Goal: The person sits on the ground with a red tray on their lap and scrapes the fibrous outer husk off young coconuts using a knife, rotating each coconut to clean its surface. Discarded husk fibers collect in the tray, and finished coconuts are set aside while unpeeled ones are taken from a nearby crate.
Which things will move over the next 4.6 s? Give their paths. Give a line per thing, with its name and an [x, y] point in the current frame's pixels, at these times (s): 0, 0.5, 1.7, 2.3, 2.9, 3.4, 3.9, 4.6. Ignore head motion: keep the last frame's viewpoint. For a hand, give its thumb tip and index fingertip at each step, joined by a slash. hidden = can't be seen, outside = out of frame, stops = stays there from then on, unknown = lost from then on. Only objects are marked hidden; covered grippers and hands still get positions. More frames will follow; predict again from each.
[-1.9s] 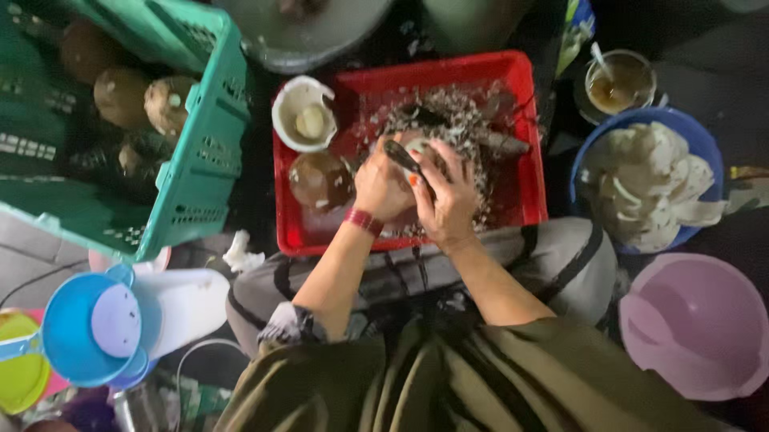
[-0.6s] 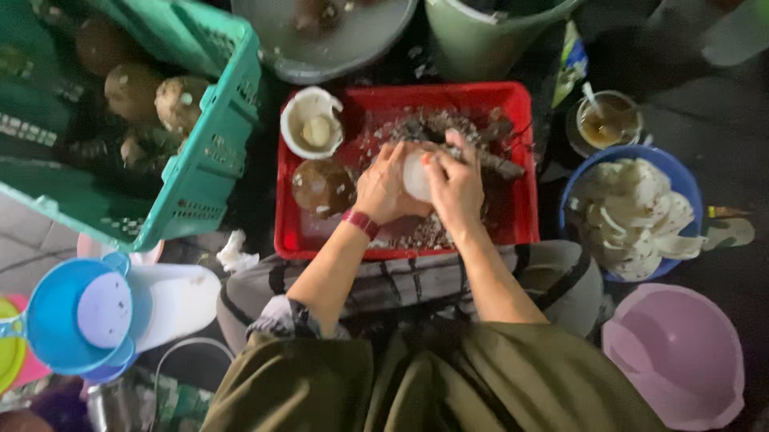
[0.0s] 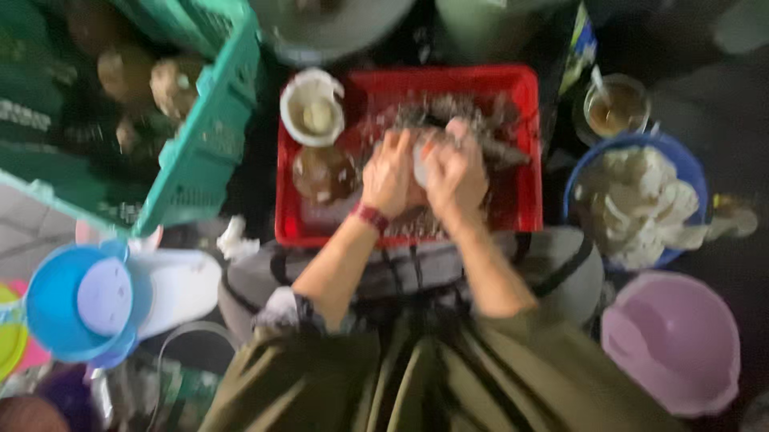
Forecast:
white peeled coconut: [422, 164] [413, 160] [413, 159] [414, 159] [402, 158] [408, 157] [401, 148] [398, 155]
small dark hand peeler: [440, 132] [450, 161] [445, 155] [441, 148] [417, 135] [425, 137] [434, 140] [436, 156]
left hand: [432, 170]/[420, 137] [426, 177]/[392, 136] [417, 188]/[409, 129] [425, 189]/[417, 131] [419, 178]/[402, 126] [416, 184]/[413, 131] [412, 174]/[394, 111] [407, 194]/[390, 133]
right hand: [446, 149]/[444, 146] [452, 147]/[442, 151] [437, 143]/[426, 148] [438, 146]/[434, 136] [421, 146]/[424, 132] [435, 143]/[423, 152] [435, 139]/[427, 135] [438, 139]/[430, 142]

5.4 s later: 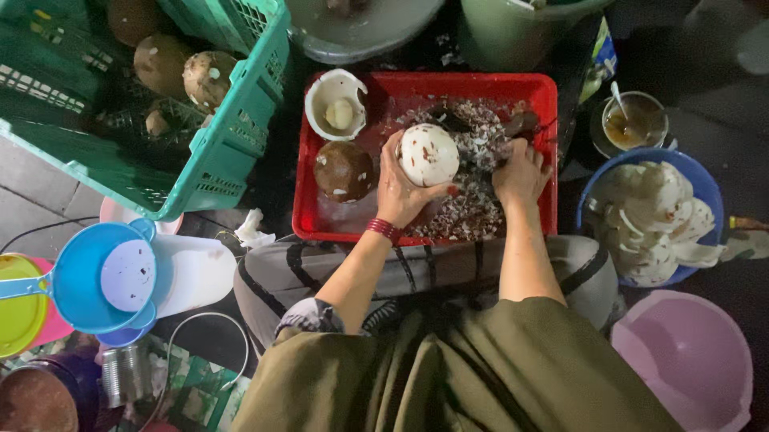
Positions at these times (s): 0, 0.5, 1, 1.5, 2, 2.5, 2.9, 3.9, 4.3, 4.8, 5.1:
white peeled coconut: [428, 156] [368, 123] [359, 128] [366, 124] [368, 126] [357, 118] [319, 26] [346, 3] [349, 87] [361, 110] [361, 112]
long knife with a wrapped handle: [476, 137] [486, 110] [419, 128] [378, 133] [370, 130] [366, 121] [441, 50] [424, 71] [365, 96] [352, 104] [370, 126]
left hand: [452, 189]/[398, 133] [337, 137]/[364, 113] [316, 127]/[342, 103] [314, 116]/[358, 99] [316, 103]/[362, 93] [316, 107]/[340, 93] [286, 12]/[301, 3] outside [281, 53]/[355, 50] [312, 73]/[357, 75] [322, 90]/[353, 79]
right hand: [505, 169]/[511, 146] [497, 153]/[495, 146] [433, 186]/[434, 177] [402, 188]/[399, 180] [392, 180]/[397, 169] [387, 164]/[400, 142] [430, 121]/[430, 125] [427, 131]/[425, 133] [409, 150]/[409, 154] [392, 153]/[401, 150] [403, 150]/[425, 125]

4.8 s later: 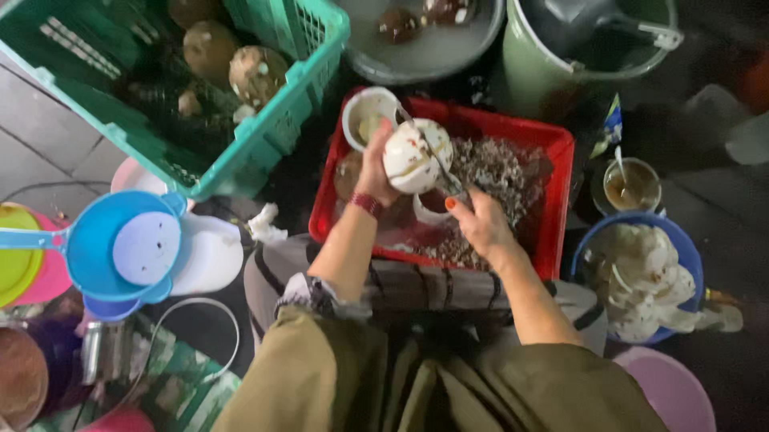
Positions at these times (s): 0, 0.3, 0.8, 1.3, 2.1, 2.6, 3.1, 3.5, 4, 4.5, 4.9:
white peeled coconut: [417, 155] [414, 155] [423, 164] [443, 193] [443, 209] [447, 207] [454, 196] [436, 194] [448, 195] [443, 192] [408, 181]
long knife with a wrapped handle: [433, 158] [437, 176] [491, 156] [487, 181] stops
small yellow coconut sprout: hidden hidden hidden hidden hidden hidden [490, 178] [451, 204] [446, 211] [486, 203] [516, 197]
left hand: [380, 115]/[419, 124] [384, 130]/[413, 126] [397, 126]/[426, 132] [449, 206]/[429, 158] [452, 218]/[439, 174] [447, 227]/[443, 172] [380, 168]/[402, 158] [387, 158]/[417, 154] [435, 219]/[425, 167] [430, 221]/[422, 182] [403, 203]/[392, 171]
right hand: [443, 201]/[448, 197] [449, 198]/[470, 177] [467, 198]/[494, 169] [465, 214]/[491, 150] [461, 223]/[457, 181] [471, 223]/[462, 180] [520, 198]/[500, 175] [462, 214]/[440, 195] [462, 214]/[464, 181] [453, 214]/[447, 202] [505, 203]/[507, 190]

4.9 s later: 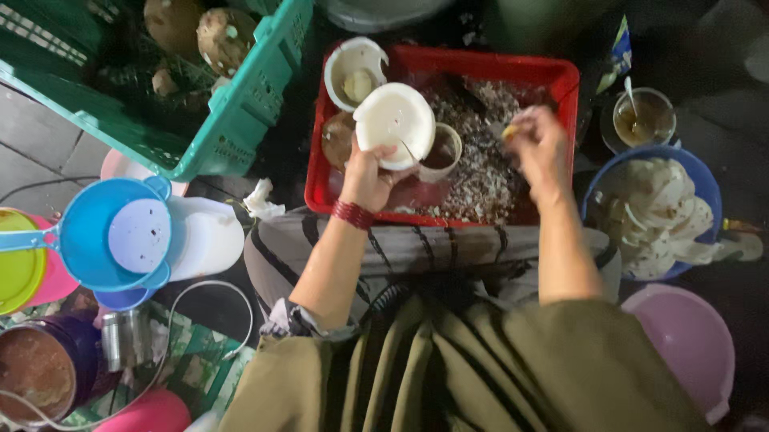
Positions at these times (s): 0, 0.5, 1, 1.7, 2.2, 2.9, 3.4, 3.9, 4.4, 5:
white peeled coconut: [394, 126] [422, 141] [440, 149] outside outside [482, 62] [674, 217] [646, 221] hidden hidden
small yellow coconut sprout: [511, 131] hidden hidden hidden hidden hidden hidden [489, 173] [489, 173] [466, 157]
left hand: [390, 150]/[376, 118] [415, 163]/[397, 112] [418, 176]/[422, 114] outside outside [472, 90]/[458, 52] [521, 195]/[534, 151] [464, 154]/[463, 126] [382, 117]/[370, 97] [450, 166]/[453, 148]
right hand: [499, 137]/[501, 124] [466, 164]/[468, 124] [456, 160]/[450, 125] outside outside [501, 75]/[483, 61] [657, 233]/[678, 223] [604, 236]/[659, 219] [522, 170]/[520, 165] [463, 170]/[460, 158]

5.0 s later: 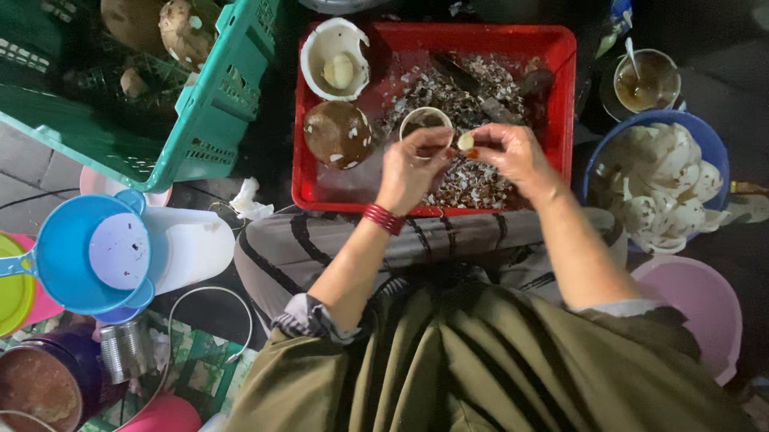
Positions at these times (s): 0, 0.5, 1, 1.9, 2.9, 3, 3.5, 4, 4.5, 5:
long knife with a wrapped handle: [478, 94] [477, 87] [469, 76] [416, 121] [467, 104] stops
small yellow coconut sprout: [465, 142] [430, 134] [423, 127] [420, 120] [417, 116] [407, 107] [321, 71] outside hidden hidden
light brown coconut with white flecks: [190, 31] [190, 31] [190, 31] [190, 31] [190, 31] [190, 31] [190, 31] [190, 31] [190, 31] [172, 19]
left hand: [448, 153]/[450, 133] [421, 138]/[429, 122] [419, 141]/[412, 116] [408, 131]/[410, 123] [406, 125]/[406, 113] [399, 109]/[397, 106] [320, 77]/[319, 55] [293, 69]/[287, 52] [283, 62]/[271, 43] [292, 66]/[287, 54]
right hand: [462, 156]/[458, 143] [496, 122]/[483, 103] [476, 117]/[484, 90] [432, 148]/[422, 108] [451, 115]/[463, 60] [447, 106]/[433, 67] outside outside [107, 20]/[55, 5] [185, 46]/[138, 8]

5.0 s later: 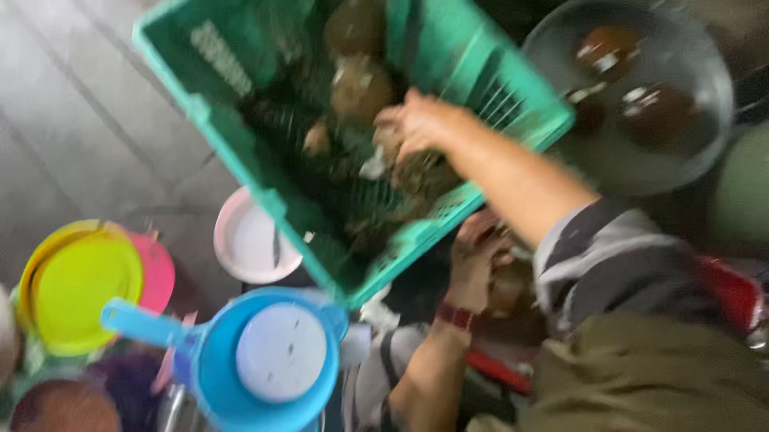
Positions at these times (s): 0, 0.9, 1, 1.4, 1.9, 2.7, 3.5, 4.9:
small dark hand peeler: hidden hidden hidden hidden hidden [690, 373] [692, 379] [680, 388]
light brown coconut with white flecks: [400, 134] [629, 369] [625, 367] [649, 370] [642, 377] [635, 373] [633, 385] [604, 353]
left hand: [505, 234]/[495, 213] [645, 412]/[640, 321] [657, 419]/[640, 330] [674, 429]/[689, 374] outside/[672, 380] outside/[635, 345] outside/[649, 366] outside/[586, 323]
right hand: [403, 165]/[374, 113] [706, 404]/[689, 340] [714, 400]/[696, 354] [714, 389]/[711, 377] [668, 396]/[681, 372] [679, 394]/[690, 363] [690, 390]/[666, 357] [656, 387]/[650, 361]

